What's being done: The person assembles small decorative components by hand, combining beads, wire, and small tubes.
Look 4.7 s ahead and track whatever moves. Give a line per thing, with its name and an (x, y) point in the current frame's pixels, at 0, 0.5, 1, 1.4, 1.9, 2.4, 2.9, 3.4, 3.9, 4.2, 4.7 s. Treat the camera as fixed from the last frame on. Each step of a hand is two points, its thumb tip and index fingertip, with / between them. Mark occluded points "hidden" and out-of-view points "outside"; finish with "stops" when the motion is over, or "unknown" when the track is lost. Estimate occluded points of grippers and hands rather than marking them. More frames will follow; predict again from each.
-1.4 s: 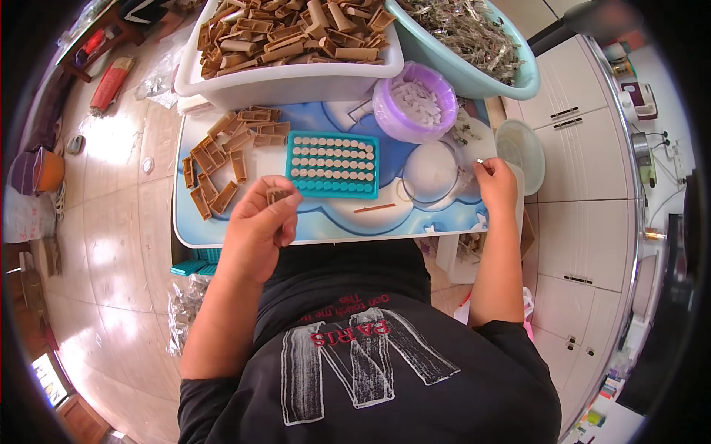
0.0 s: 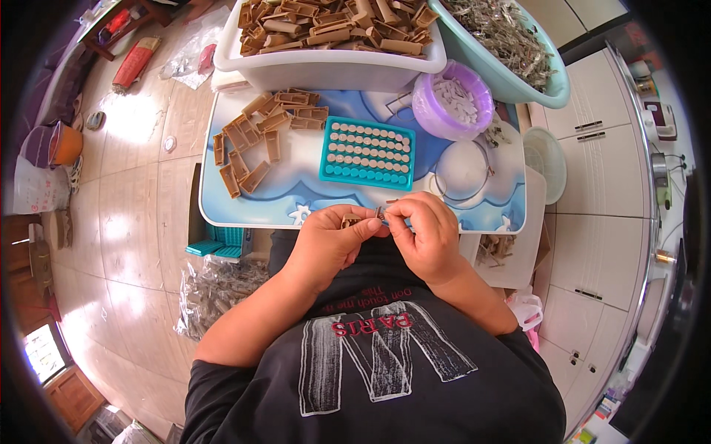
brown plastic half-tube casing: (349, 222) (342, 213) (362, 222) (363, 225) (357, 216) (347, 203) (347, 203) (346, 201) (347, 210) (343, 208) (352, 204)
bundled silver LED wire: (380, 215) (351, 252) (354, 262) (349, 260) (344, 258) (344, 245) (355, 238) (352, 242) (350, 246) (343, 243) (346, 241)
silver button battery: hidden hidden hidden hidden hidden hidden hidden hidden hidden (405, 168) (351, 198)
left hand: (374, 219)/(376, 218) (330, 182)/(355, 181) (349, 190)/(380, 189) (357, 199)/(379, 190) (347, 196)/(366, 191) (337, 189)/(348, 179) (335, 185)/(347, 177) (338, 192)/(349, 184) (335, 190)/(351, 183) (332, 189)/(348, 184) (339, 191)/(353, 187)
right hand: (392, 214)/(399, 211) (381, 220)/(388, 216) (372, 207)/(379, 204) (378, 202)/(381, 201) (364, 220)/(369, 210) (351, 237)/(367, 213) (364, 228)/(371, 218) (356, 235)/(355, 220) (365, 223)/(363, 200) (413, 172)/(413, 162) (360, 200)/(367, 195)

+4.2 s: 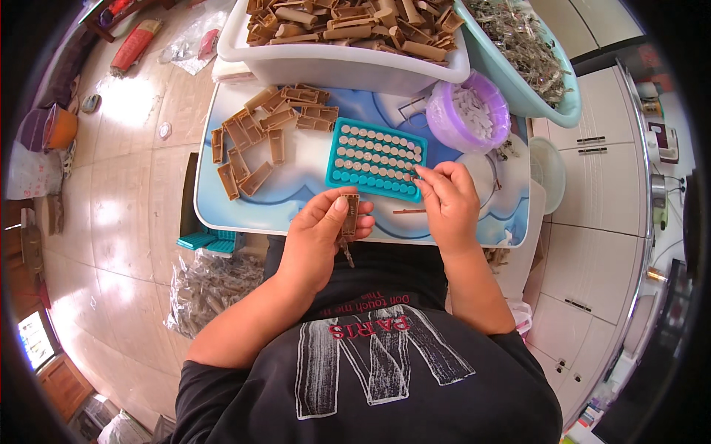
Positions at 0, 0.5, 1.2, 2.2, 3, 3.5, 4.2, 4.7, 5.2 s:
brown plastic half-tube casing: (349, 215) (358, 213) (356, 214) (356, 213) (356, 214) (322, 211) (302, 206) (346, 227) (349, 230)
bundled silver LED wire: (347, 252) (351, 250) (352, 249) (352, 250) (350, 250) (327, 250) (314, 246) (346, 268) (353, 272)
brown plastic half-tube cover: (277, 145) (277, 145) (277, 145) (277, 145) (277, 145) (277, 145) (300, 147) (368, 220) (358, 232)
silver button battery: (414, 176) (359, 207) hidden hidden hidden hidden hidden hidden hidden
silver button battery: hidden hidden (401, 176) (359, 203) hidden hidden hidden hidden hidden
silver button battery: hidden hidden (393, 174) (393, 174) (359, 200) hidden hidden hidden hidden
left hand: (339, 196)/(355, 191) (346, 198)/(360, 194) (349, 196)/(361, 191) (347, 195)/(361, 191) (350, 199)/(363, 195) (315, 188)/(332, 188) (290, 186)/(306, 182) (339, 201)/(352, 204) (333, 196)/(367, 203)
right hand: (421, 182)/(423, 171) (368, 210)/(377, 205) (409, 182)/(413, 174) (408, 181)/(409, 167) (369, 206)/(371, 199) (347, 198)/(339, 174) (310, 164)/(298, 122) (377, 237)/(369, 185) (360, 254)/(362, 206)

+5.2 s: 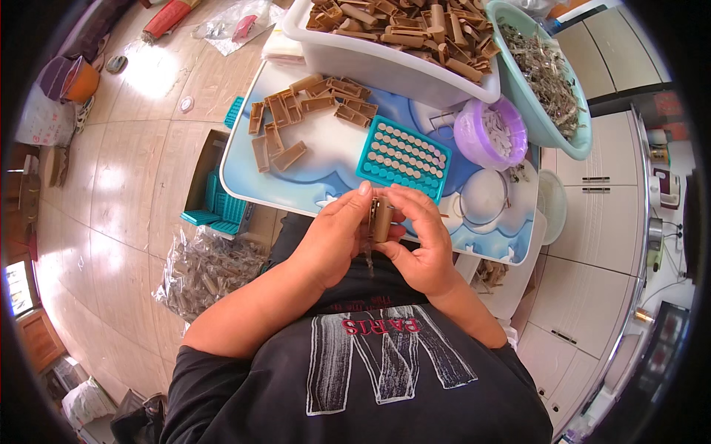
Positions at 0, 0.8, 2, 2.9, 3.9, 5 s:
brown plastic half-tube casing: (371, 220) (377, 213) (386, 195) (381, 202) (379, 213) (386, 214)
bundled silver LED wire: (369, 261) (372, 258) (394, 256) (379, 270) (372, 265) (371, 256)
brown plastic half-tube cover: (382, 221) (382, 212) (387, 193) (381, 200) (380, 213) (387, 213)
left hand: (363, 184)/(391, 198) (392, 213)/(398, 193) (388, 193)/(399, 197) (378, 197)/(390, 205) (374, 192)/(394, 192) (384, 196)/(398, 192)
right hand: (378, 245)/(390, 196) (382, 242)/(388, 197) (408, 252)/(422, 206) (406, 275)/(412, 273) (521, 168)/(519, 159) (513, 128)/(512, 126)

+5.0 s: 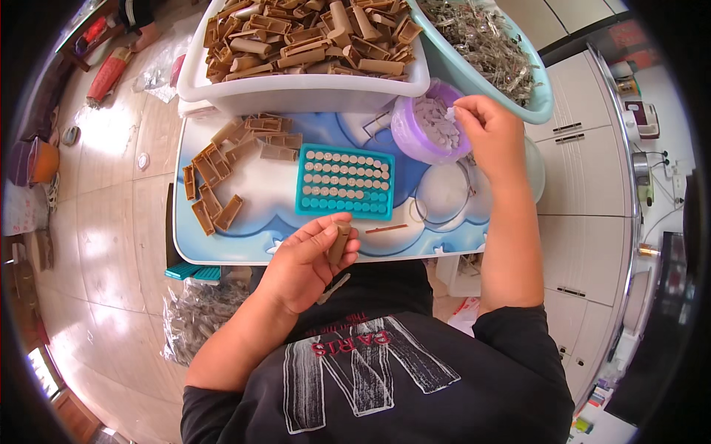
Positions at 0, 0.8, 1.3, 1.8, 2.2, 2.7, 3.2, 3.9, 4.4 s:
brown plastic half-tube casing: (339, 243) (338, 245) (337, 244) (340, 243) (340, 242) (340, 242) (342, 240) (376, 259) (512, 251)
brown plastic half-tube cover: (339, 243) (338, 245) (337, 244) (340, 243) (340, 242) (340, 242) (342, 240) (376, 259) (512, 251)
small white plastic tab: (450, 113) (471, 120) (464, 123) (352, 233) (350, 231) (348, 231) hidden hidden hidden
left hand: (331, 227)/(347, 217) (327, 226)/(341, 220) (324, 224)/(340, 217) (328, 221)/(346, 220) (326, 223)/(346, 216) (330, 221)/(353, 216) (331, 219)/(352, 213) (340, 228)/(348, 227) (272, 163)/(270, 150)
right hand: (458, 112)/(456, 109) (483, 120)/(482, 120) (466, 131)/(466, 124) (362, 236)/(365, 232) (360, 233)/(363, 228) (355, 232)/(358, 228) (353, 229)/(357, 226) (398, 260)/(395, 234) (525, 245)/(522, 241)

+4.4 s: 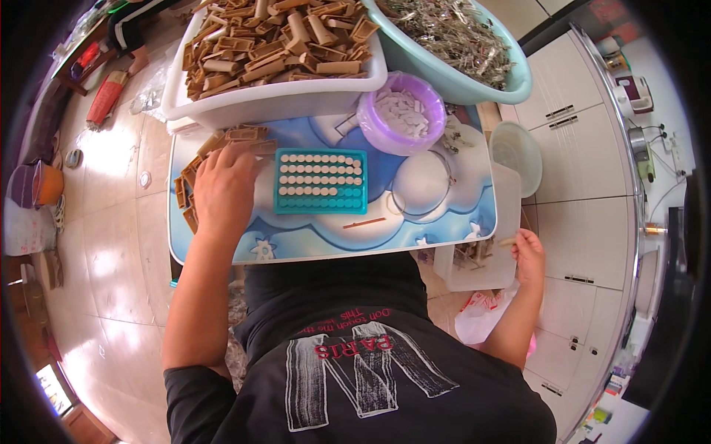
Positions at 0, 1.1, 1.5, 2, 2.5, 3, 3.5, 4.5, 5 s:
brown plastic half-tube casing: (260, 148) (335, 285) hidden hidden hidden (298, 253) (310, 257) (302, 245) (299, 244)
bundled silver LED wire: hidden hidden hidden (362, 264) (342, 246) (315, 276) (317, 292) (309, 293) (318, 294)
left hand: (254, 169)/(251, 158) (340, 265)/(352, 262) (328, 252)/(340, 257) (354, 276)/(357, 261) (329, 252)/(343, 259) (271, 212)/(311, 208) (282, 216)/(324, 209) (288, 221)/(300, 199) (283, 220)/(295, 196)
right hand: (520, 233)/(518, 229) (467, 197)/(469, 192) (457, 235)/(463, 231) (370, 275)/(371, 253) (356, 244)/(357, 240) (336, 256)/(338, 251) (324, 243)/(325, 236) (316, 277)/(323, 264) (320, 268)/(323, 260)

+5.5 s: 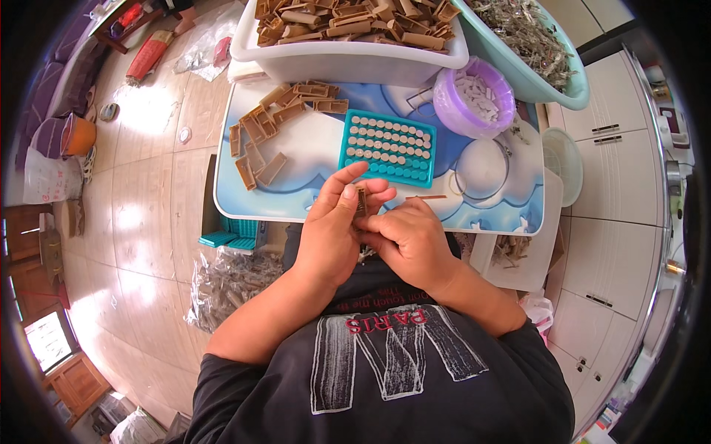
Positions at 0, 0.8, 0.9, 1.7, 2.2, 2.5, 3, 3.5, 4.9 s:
brown plastic half-tube casing: (360, 204) (374, 234) (375, 235) (366, 202) (366, 198) (368, 197) (369, 197) (369, 197) (355, 200)
bundled silver LED wire: (364, 253) (365, 262) (366, 262) (366, 240) stops
silver button battery: hidden hidden hidden (402, 162) (367, 188) (369, 188) (370, 188) (371, 186) hidden
silver button battery: hidden hidden hidden hidden hidden (395, 158) (380, 180) (372, 191) hidden
left hand: (350, 184)/(364, 166) (380, 207)/(386, 189) (382, 206)/(390, 193) (358, 187)/(370, 183) (356, 186)/(370, 178) (358, 185)/(370, 177) (360, 184)/(372, 177) (360, 185)/(371, 180) (347, 182)/(363, 182)
right hand: (370, 239)/(366, 226) (393, 219)/(393, 210) (395, 218)/(397, 212) (408, 166)/(411, 160) (375, 193)/(383, 187) (403, 166)/(403, 154) (390, 181)/(396, 174) (395, 169)/(396, 160) (364, 180)/(366, 174)

